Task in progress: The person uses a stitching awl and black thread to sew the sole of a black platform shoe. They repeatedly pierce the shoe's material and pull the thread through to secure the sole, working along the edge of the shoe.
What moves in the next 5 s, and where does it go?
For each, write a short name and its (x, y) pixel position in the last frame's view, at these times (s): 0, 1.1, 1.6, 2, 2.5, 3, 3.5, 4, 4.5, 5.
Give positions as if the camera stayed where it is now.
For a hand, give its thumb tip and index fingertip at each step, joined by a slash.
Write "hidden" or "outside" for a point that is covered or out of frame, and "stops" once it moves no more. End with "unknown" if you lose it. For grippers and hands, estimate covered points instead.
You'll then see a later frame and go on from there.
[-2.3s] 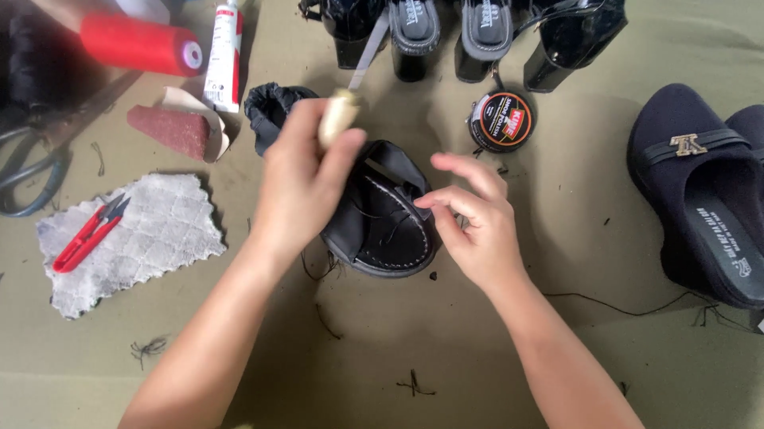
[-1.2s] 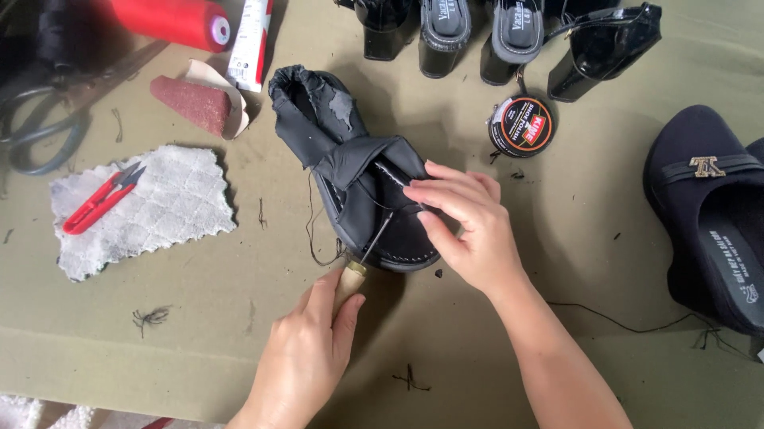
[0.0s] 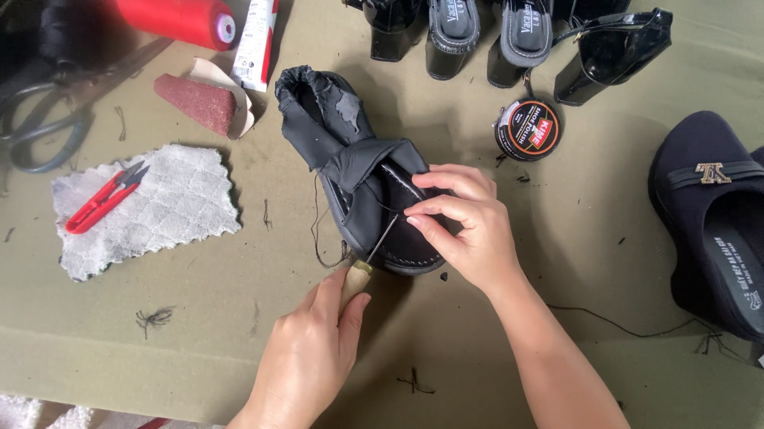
black platform sandal: (362, 172) (365, 170) (368, 170) (385, 186) (380, 184) (383, 183) (378, 189) stops
wooden-handled stitching awl: (361, 269) (370, 250) (156, 257) (398, 120) (415, 121) (414, 122) (414, 133) (401, 124) stops
long black thread: (579, 310) (585, 307) (596, 306) (521, 281) (509, 283) (515, 278) (510, 276) (500, 198) (605, 261) (602, 264)
left hand: (361, 303)/(346, 274) (363, 276)/(350, 253) (161, 286)/(172, 241) (396, 137)/(388, 115) (414, 151)/(402, 121) (414, 147)/(396, 130) (409, 154)/(391, 145) (407, 145)/(381, 141) stops
right hand: (411, 213)/(409, 215) (428, 196)/(429, 174) (433, 195)/(425, 176) (467, 219)/(462, 193) (452, 213)/(452, 210) (493, 192)/(496, 194) (539, 175)/(538, 184) (490, 226)/(543, 194) (750, 302)/(718, 289) unknown

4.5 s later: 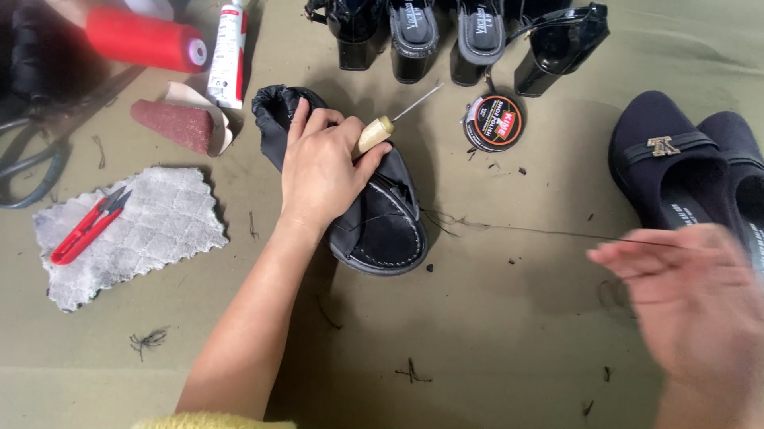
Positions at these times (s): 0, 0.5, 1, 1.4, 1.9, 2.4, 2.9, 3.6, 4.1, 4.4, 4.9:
black platform sandal: (356, 193) (355, 195) (353, 195) (357, 196) (354, 199) (353, 197) (318, 190) (316, 156) (328, 153) (327, 153) (312, 171)
wooden-handled stitching awl: (381, 127) (380, 129) (380, 129) (384, 131) (381, 132) (377, 131) (272, 150) (364, 272) (344, 153) (354, 182) (301, 236)
long black thread: (573, 235) (572, 239) (572, 242) (558, 238) (449, 244) (561, 288) (561, 288) (561, 288) (561, 288) (577, 290) (560, 284)
left hand: (384, 147)/(356, 149) (380, 150)/(358, 149) (382, 153)/(358, 148) (385, 153)/(361, 149) (383, 154)/(359, 151) (383, 148)/(351, 153) (297, 163)/(295, 150) (362, 274)/(371, 261) (345, 166)/(361, 143) (368, 200)/(363, 147) (324, 232)/(322, 224)

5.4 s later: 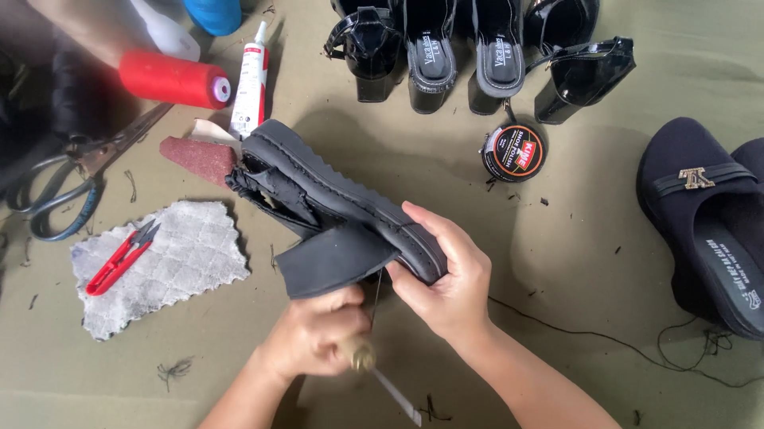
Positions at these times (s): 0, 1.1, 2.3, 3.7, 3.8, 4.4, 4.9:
black platform sandal: (338, 212) (325, 215) (325, 245) (325, 251) (325, 252) (325, 251) (326, 244)
wooden-handled stitching awl: (362, 356) (368, 310) (247, 376) (333, 321) (334, 322) (339, 313) (345, 302)
long black thread: (579, 334) (566, 324) (587, 344) stops
left hand: (362, 325)/(357, 339) (353, 311)/(337, 316) (252, 371)/(229, 327) (335, 343)/(322, 311) (336, 343)/(324, 313) (340, 335)/(335, 307) (350, 316)/(334, 282)
right hand: (392, 260)/(411, 212) (384, 268)/(397, 221) (408, 263)/(408, 225) (406, 280)/(405, 249) (406, 281)/(405, 251) (408, 285)/(409, 255) (412, 279)/(411, 249)

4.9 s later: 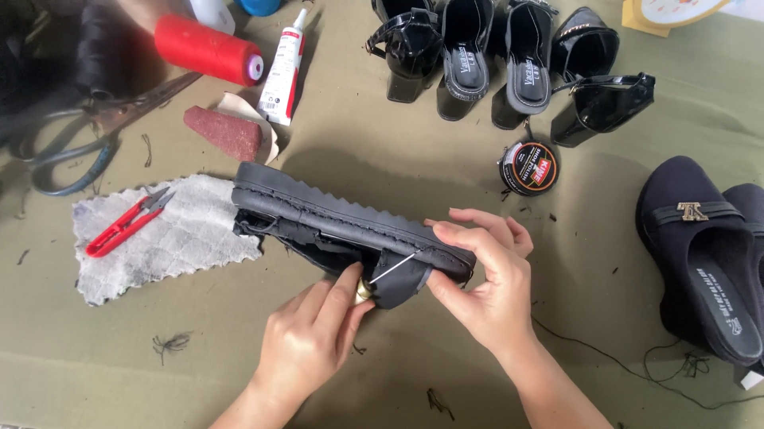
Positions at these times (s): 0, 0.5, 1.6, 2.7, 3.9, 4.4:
black platform sandal: (353, 229) (352, 227) (354, 239) (357, 258) (348, 239) (348, 241)
wooden-handled stitching awl: (364, 288) (366, 285) (384, 201) (375, 236) (387, 319) (348, 289)
left hand: (368, 303)/(354, 268) (364, 304)/(363, 275) (400, 201)/(350, 189) (312, 208)/(311, 227) (392, 341)/(384, 311) (330, 281)/(342, 263)
right hand: (432, 273)/(438, 242) (434, 272)/(437, 239) (430, 263)/(417, 259) (425, 272)/(421, 264) (428, 273)/(422, 259) (424, 280)/(452, 260)

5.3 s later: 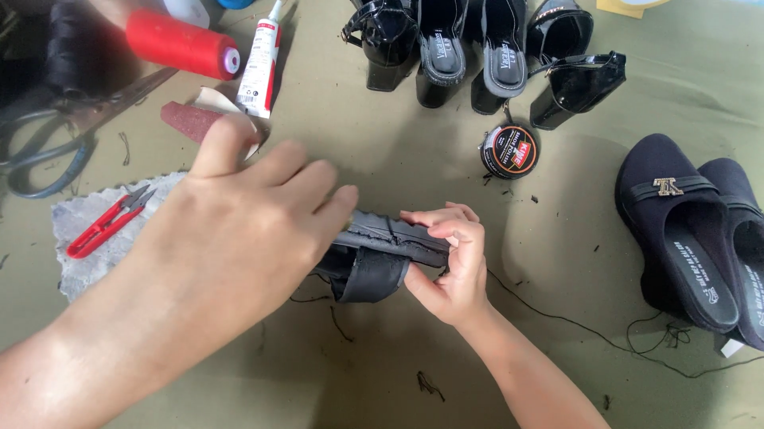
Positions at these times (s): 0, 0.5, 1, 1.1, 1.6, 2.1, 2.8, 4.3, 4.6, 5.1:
black platform sandal: (355, 238) (329, 232) (327, 232) (326, 231) (330, 230) (333, 224) (332, 233) (327, 242) stops
wooden-handled stitching awl: (336, 284) (342, 287) (346, 287) (343, 285) (346, 285) (347, 275) (345, 273) (369, 300) (366, 296) (360, 291)
left hand: (281, 193)/(304, 216) (343, 312)/(338, 267) (347, 307)/(346, 282) (346, 304)/(339, 275) (340, 301)/(341, 262) (319, 291)/(352, 271) (315, 289)/(359, 274) (354, 327)/(374, 287) (355, 318)/(371, 282) (333, 305)/(371, 282)
right hand: (413, 262)/(435, 237) (406, 262)/(433, 235) (406, 265)/(435, 235) (406, 265)/(435, 235) (408, 263)/(437, 231) (413, 257)/(441, 226) (422, 257)/(441, 205) (413, 236)/(416, 228) (414, 234)/(415, 226) (413, 248)/(415, 227)

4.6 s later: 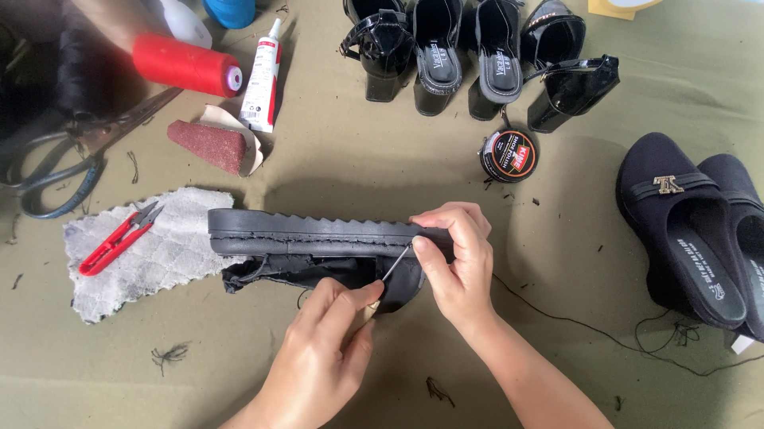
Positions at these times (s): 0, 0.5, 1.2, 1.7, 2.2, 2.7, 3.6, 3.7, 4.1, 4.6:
wooden-handled stitching awl: (374, 300) (368, 295) (365, 287) (374, 294) (364, 294) (370, 288) (368, 285) (362, 287) (358, 287) (366, 280)
left hand: (363, 322)/(378, 286) (341, 310)/(377, 286) (341, 310)/(367, 283) (338, 313)/(372, 288) (340, 326)/(368, 282) (349, 313)/(372, 282) (358, 312)/(373, 284) (356, 312)/(373, 284) (340, 307)/(373, 283) (352, 319)/(365, 278)
right hand: (418, 237)/(419, 229) (418, 251)/(418, 231) (414, 247)/(418, 232) (415, 248)/(419, 236) (411, 249)/(415, 236) (418, 244)/(428, 221) (410, 243)/(412, 244) stops

